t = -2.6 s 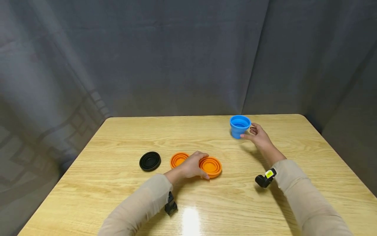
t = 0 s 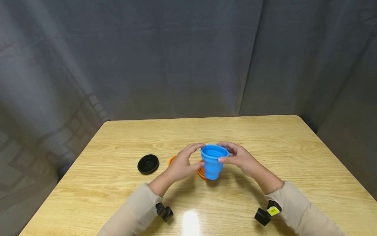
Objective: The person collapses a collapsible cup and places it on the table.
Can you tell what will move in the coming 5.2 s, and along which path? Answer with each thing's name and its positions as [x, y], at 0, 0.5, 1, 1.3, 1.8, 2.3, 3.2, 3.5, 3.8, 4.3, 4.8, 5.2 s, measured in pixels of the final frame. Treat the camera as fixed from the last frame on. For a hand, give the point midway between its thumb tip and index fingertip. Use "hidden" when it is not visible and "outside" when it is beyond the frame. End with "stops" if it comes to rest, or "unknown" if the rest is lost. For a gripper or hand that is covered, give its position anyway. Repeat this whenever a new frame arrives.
blue collapsible cup: [214, 161] [211, 170] [211, 175] [211, 177] [209, 179] [211, 176] [208, 166] [208, 164] [208, 165] [207, 167] [206, 172] [207, 176]
left hand: [208, 155] [206, 166] [203, 174] [203, 175] [203, 174] [204, 172] [205, 162] [203, 162] [202, 162] [200, 165] [201, 168] [205, 173]
right hand: [221, 153] [218, 158] [219, 164] [219, 167] [220, 172] [222, 174] [219, 168] [218, 165] [219, 164] [220, 166] [217, 172] [216, 179]

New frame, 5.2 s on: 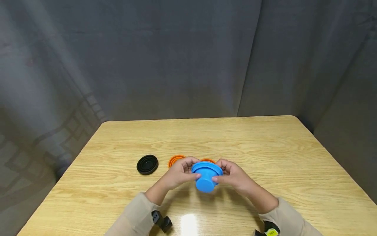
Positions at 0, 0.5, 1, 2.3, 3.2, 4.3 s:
right hand: [216, 178] [216, 179] [215, 177] [216, 171] stops

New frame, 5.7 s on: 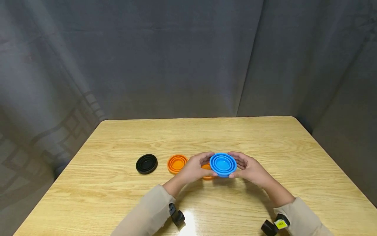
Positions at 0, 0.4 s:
left hand: [219, 164] [227, 164]

